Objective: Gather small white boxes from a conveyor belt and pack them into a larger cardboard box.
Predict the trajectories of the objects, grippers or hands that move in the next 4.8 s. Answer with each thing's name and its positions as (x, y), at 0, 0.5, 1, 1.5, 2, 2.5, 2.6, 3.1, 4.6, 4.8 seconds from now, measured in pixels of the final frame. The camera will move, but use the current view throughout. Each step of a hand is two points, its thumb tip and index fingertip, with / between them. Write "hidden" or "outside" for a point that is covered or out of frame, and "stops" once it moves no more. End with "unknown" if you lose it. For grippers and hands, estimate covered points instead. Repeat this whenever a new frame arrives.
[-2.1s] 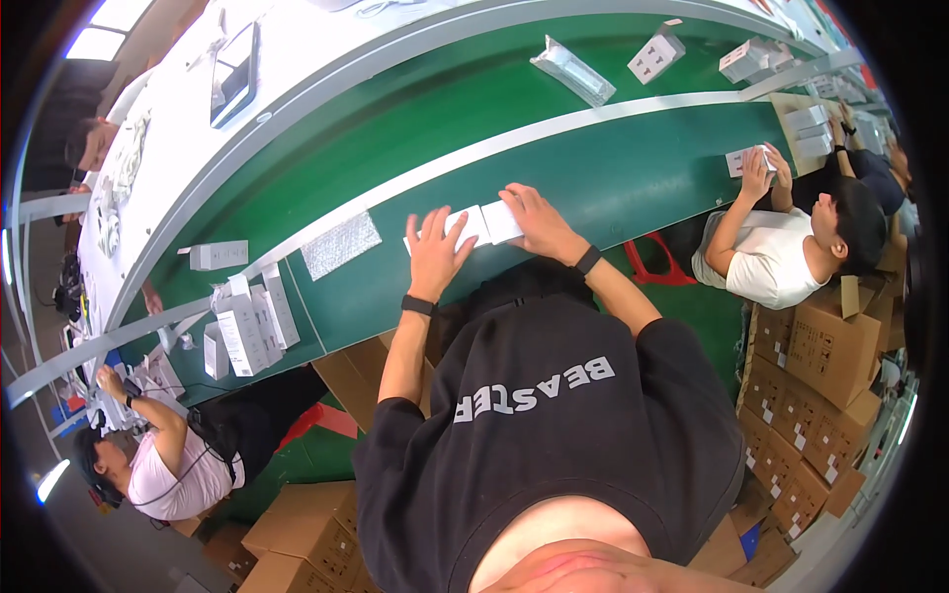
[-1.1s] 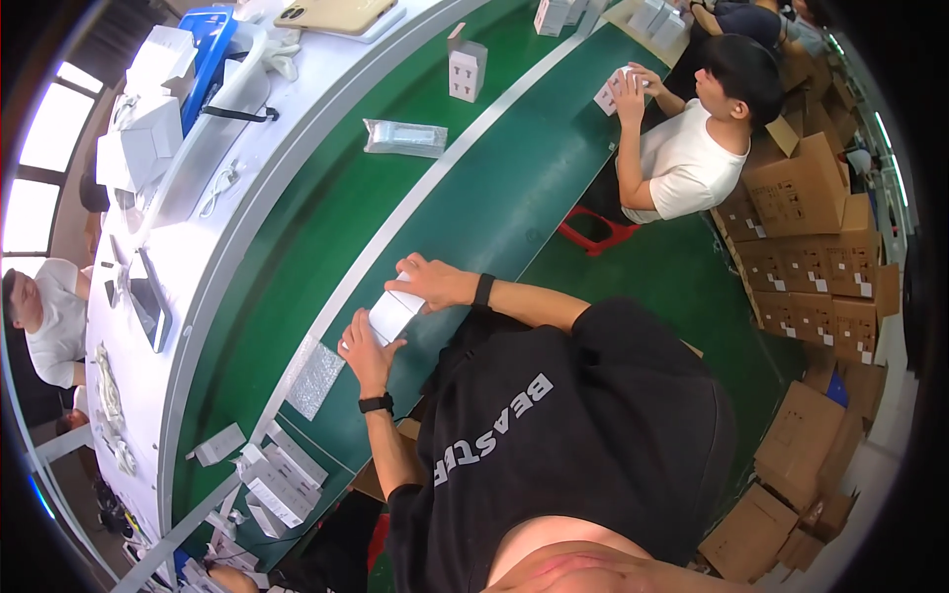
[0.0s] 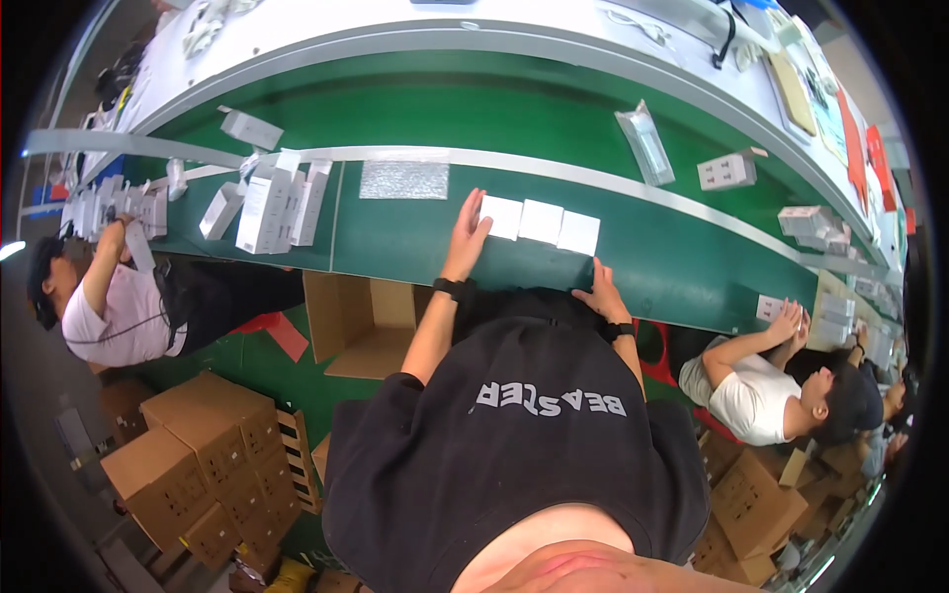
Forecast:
small white box: hidden hidden hidden hidden (358, 226) (358, 226) (358, 226) (361, 217) (472, 214) (466, 212)
small white box: hidden hidden hidden hidden hidden hidden hidden (722, 258) (625, 242) (624, 240)
left hand: (493, 219)/(480, 190) (502, 235)/(485, 202) (457, 231)/(457, 225) (455, 253)/(449, 250) (454, 257)/(448, 252) (367, 247)/(379, 213) (339, 239)/(348, 202) (362, 214)/(346, 183) (470, 241)/(483, 185) (479, 245)/(489, 193)
right hand: (575, 291)/(600, 251) (579, 250)/(599, 225) (597, 264)/(604, 263) (593, 294)/(596, 296) (594, 296)/(594, 294) (598, 296)/(605, 300) (598, 295)/(604, 297) (596, 277)/(633, 225) (621, 259)/(629, 217) (604, 256)/(606, 212)

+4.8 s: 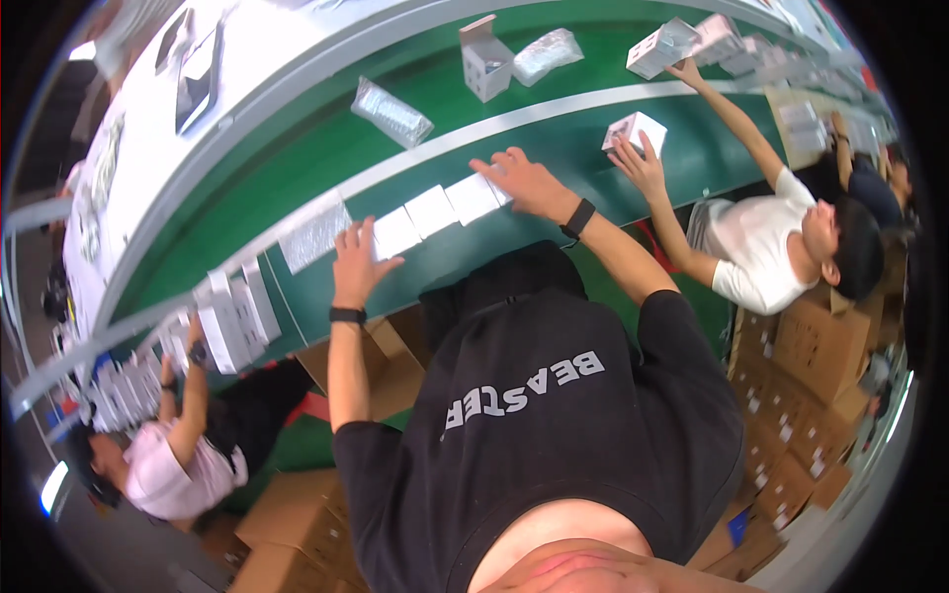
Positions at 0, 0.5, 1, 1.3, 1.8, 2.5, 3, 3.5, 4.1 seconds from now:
row of small white boxes: (430, 212) (460, 242) (597, 433) (595, 463) (583, 431) (584, 415) stops
left hand: (393, 260)/(370, 213) (393, 244)/(401, 199) (586, 370)/(622, 382) (605, 423)/(618, 438) (592, 398)/(599, 408) (591, 393)/(598, 404) (556, 396)/(561, 397) (525, 338)/(518, 331) (406, 262)/(392, 267)
right hand: (511, 203)/(484, 164) (502, 267)/(513, 237) (548, 437)/(576, 446) (552, 457)/(566, 468) (553, 429)/(562, 436) (558, 402)/(565, 412) (536, 384)/(538, 381) (498, 407)/(497, 404) (554, 338)/(561, 330)

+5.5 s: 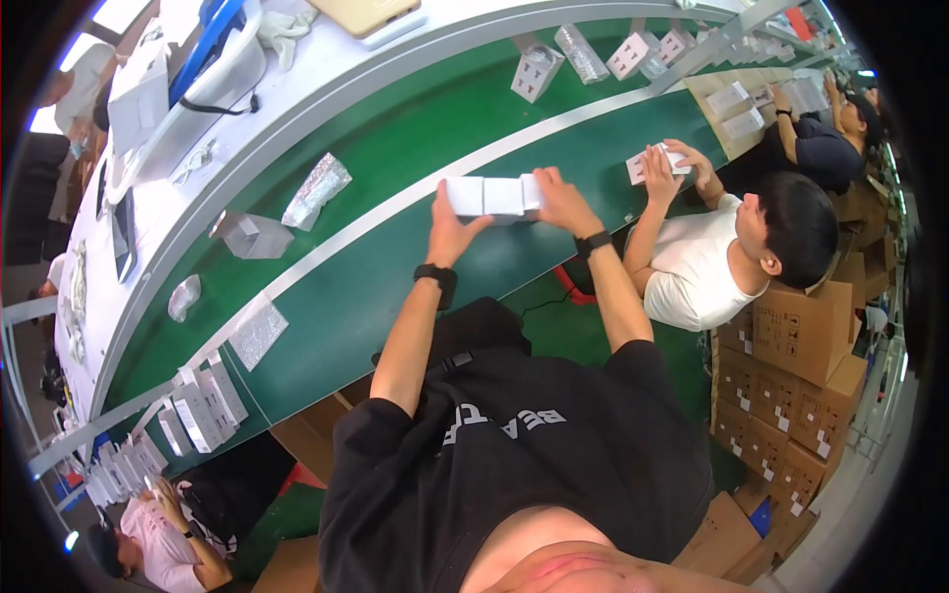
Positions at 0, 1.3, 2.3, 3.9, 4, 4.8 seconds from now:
row of small white boxes: (497, 197) (396, 267) stops
small white box: hidden (538, 199) (462, 241) (451, 252) stops
small white box: hidden hidden (277, 394) (329, 303) (330, 302) hidden
left hand: (487, 222)/(438, 181) (377, 306)/(359, 257) (362, 317)/(320, 277) (353, 313)/(336, 268) stops
right hand: (534, 212)/(535, 175) (448, 283)/(433, 226) (473, 264)/(452, 223) (462, 268)/(447, 224) (460, 268)/(444, 225) (457, 270)/(434, 225)

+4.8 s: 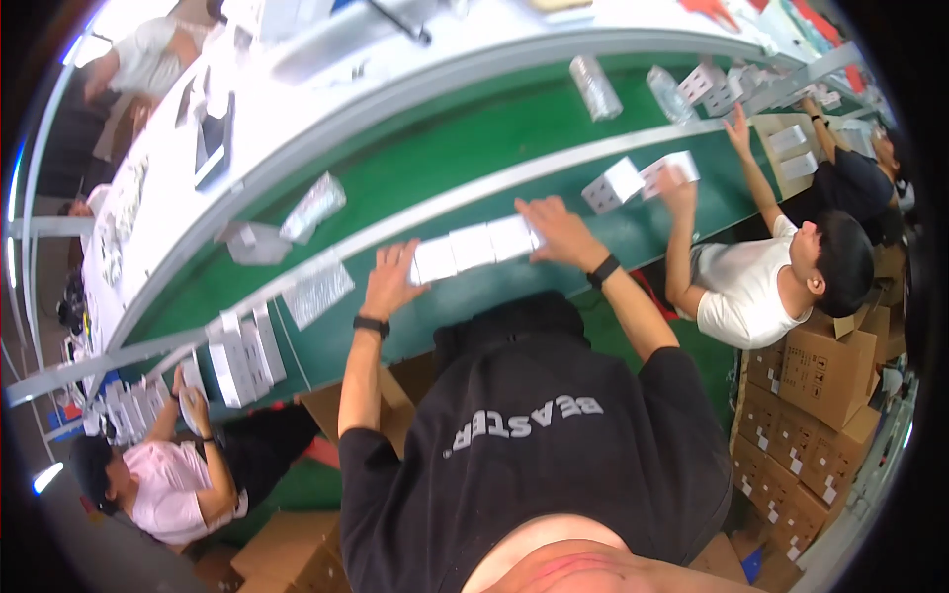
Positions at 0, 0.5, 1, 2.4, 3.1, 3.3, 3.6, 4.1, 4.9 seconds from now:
row of small white boxes: (473, 248) (475, 249) (491, 354) (574, 463) (567, 450) (571, 449) (571, 449) (571, 449) hidden
left hand: (424, 287)/(415, 238) (431, 288)/(420, 246) (427, 324)/(462, 302) (590, 439)/(596, 452) (580, 430)/(586, 434) (570, 431)/(577, 433) (445, 370)/(448, 354) (391, 341)/(371, 317) (408, 344)/(382, 331)
right hand: (534, 255)/(519, 206) (534, 264)/(524, 220) (515, 392)/(544, 374) (551, 470)/(559, 479) (540, 452)/(548, 463) (531, 460)/(535, 464) (485, 449)/(483, 449) (539, 420)/(541, 417) (633, 221)/(636, 217)

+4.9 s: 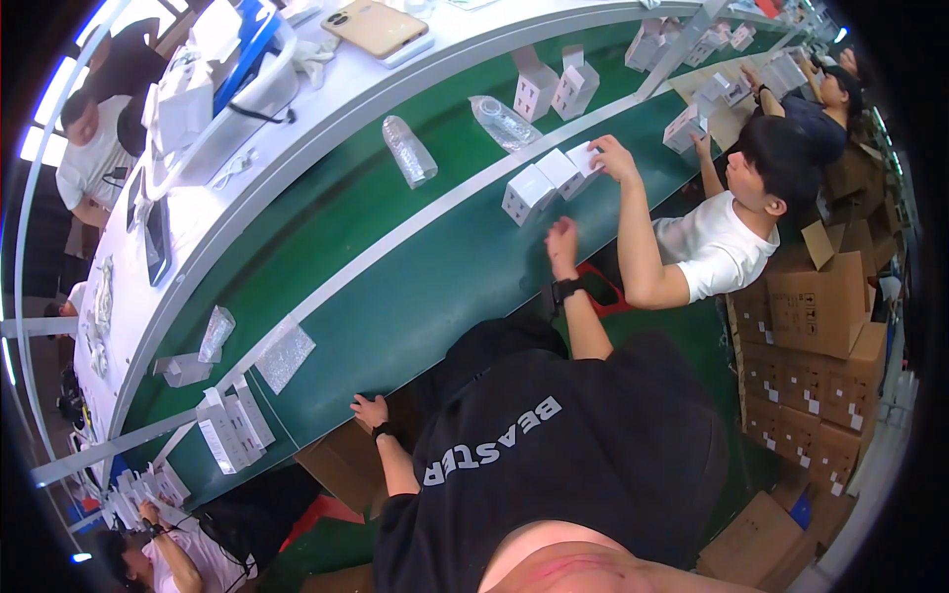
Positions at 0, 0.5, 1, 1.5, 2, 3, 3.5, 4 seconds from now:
row of small white boxes: (553, 176) (553, 176) (553, 176) (557, 171) (514, 186) (446, 268) (461, 262) (452, 263)
small white box: hidden hidden hidden hidden hidden (340, 383) (344, 344) (405, 314)
left hand: (381, 398)/(354, 392) (404, 382)/(373, 373) (406, 393)/(370, 386) (463, 270)/(432, 261) (488, 200)/(456, 201) (336, 400)/(320, 363) (334, 325)/(318, 333) (407, 301)/(388, 307)
right hand: (550, 221)/(554, 216) (576, 192)/(588, 191) (539, 229)/(543, 213) (599, 146)/(597, 146) (553, 173)/(554, 173) (494, 259)/(473, 217) (507, 261)/(476, 224) (549, 216)/(533, 161)

